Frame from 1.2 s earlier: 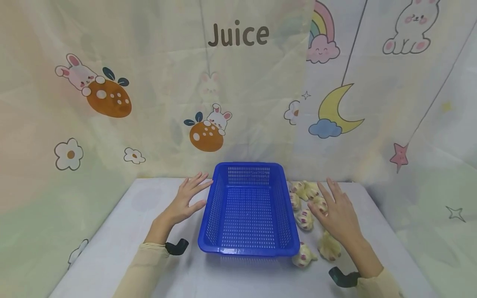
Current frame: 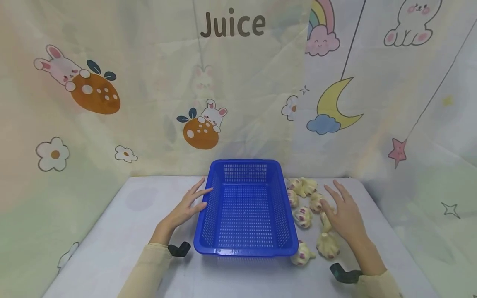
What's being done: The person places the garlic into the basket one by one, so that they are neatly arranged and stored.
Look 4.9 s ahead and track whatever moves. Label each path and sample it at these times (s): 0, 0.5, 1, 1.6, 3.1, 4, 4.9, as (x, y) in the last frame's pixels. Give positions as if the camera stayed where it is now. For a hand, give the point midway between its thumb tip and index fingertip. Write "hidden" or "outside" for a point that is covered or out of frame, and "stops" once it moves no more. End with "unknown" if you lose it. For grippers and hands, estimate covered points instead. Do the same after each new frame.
right hand: (327, 195) (333, 204) (336, 211) (335, 221) (333, 246) (329, 246) (328, 244)

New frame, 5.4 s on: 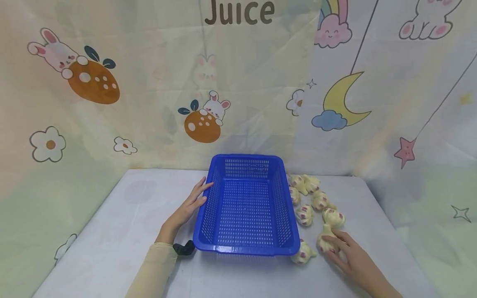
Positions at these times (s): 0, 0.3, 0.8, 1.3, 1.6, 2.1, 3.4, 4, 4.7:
garlic bulb: (326, 243) (327, 243) (327, 241) (327, 241) (326, 241) (325, 238) (325, 231) (320, 224) (307, 207)
right hand: (327, 247) (327, 250) (328, 248) (330, 247) (330, 246) (328, 244) (329, 236) (324, 227) (312, 209)

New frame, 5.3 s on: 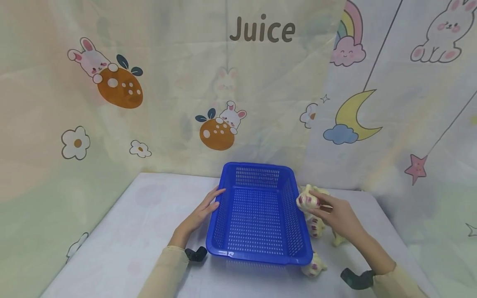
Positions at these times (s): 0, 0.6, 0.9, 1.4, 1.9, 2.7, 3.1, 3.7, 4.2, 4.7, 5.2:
garlic bulb: (307, 201) (290, 191) (286, 185) (278, 173) (259, 172) (247, 184) (245, 188) (243, 189) stops
right hand: (313, 203) (295, 192) (291, 187) (283, 174) (265, 174) (252, 186) (251, 189) (249, 190) stops

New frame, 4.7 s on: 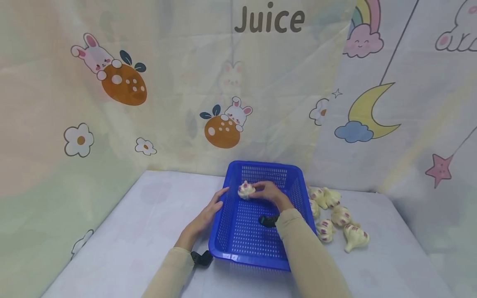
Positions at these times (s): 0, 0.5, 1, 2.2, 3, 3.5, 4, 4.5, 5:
right hand: (252, 192) (251, 192) (249, 191) (249, 192) (251, 181) (253, 172) (257, 172) (259, 181) (263, 187)

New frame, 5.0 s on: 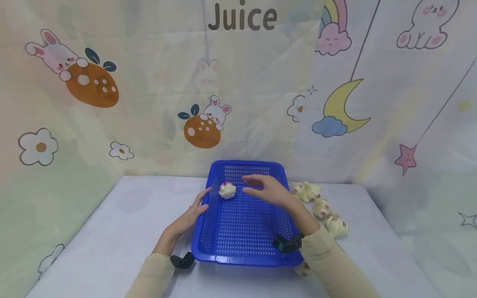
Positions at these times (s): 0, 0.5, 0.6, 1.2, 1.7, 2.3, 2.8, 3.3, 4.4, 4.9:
right hand: (244, 185) (251, 192) (253, 193) (270, 196) (285, 196) (300, 197) (306, 201) (310, 204) (309, 216) (309, 218)

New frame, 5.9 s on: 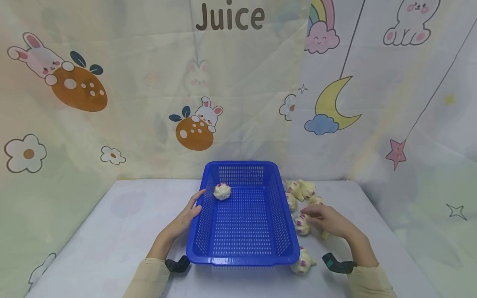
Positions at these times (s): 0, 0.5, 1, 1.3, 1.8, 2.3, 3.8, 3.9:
garlic bulb: (303, 224) (304, 225) (304, 225) (304, 225) (304, 224) (305, 224) (305, 211) (305, 210)

